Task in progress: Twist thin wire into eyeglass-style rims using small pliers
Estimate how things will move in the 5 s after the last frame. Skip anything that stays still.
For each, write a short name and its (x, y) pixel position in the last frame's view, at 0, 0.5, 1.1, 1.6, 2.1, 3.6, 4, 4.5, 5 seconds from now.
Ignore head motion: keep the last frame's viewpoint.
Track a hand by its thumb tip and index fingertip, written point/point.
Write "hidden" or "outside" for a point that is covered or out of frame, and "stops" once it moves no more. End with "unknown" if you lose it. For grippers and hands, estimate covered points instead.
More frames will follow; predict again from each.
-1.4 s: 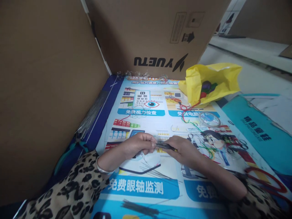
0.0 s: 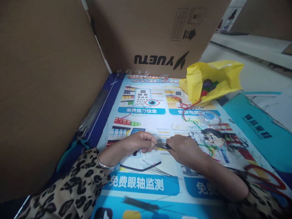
small pliers with yellow-black handles: (165, 146) (170, 140) (161, 170) (157, 176) (162, 171) (168, 135) (163, 131) stops
thin wire eyeglass rims: (155, 144) (151, 139) (148, 137) (152, 134) (153, 137) (159, 142) (157, 138) stops
left hand: (155, 147)/(155, 148) (152, 133)/(150, 137) (145, 126)/(146, 123) (146, 125)/(145, 124) (148, 128)/(152, 125) (153, 138)/(157, 137) (153, 136)/(154, 135) stops
right hand: (169, 147)/(170, 148) (167, 143)/(171, 145) (164, 177)/(166, 172) (169, 172)/(167, 174) (168, 173)/(167, 173) (165, 146)/(165, 146) (163, 138)/(162, 140) (165, 138)/(163, 140) (165, 137)/(165, 140)

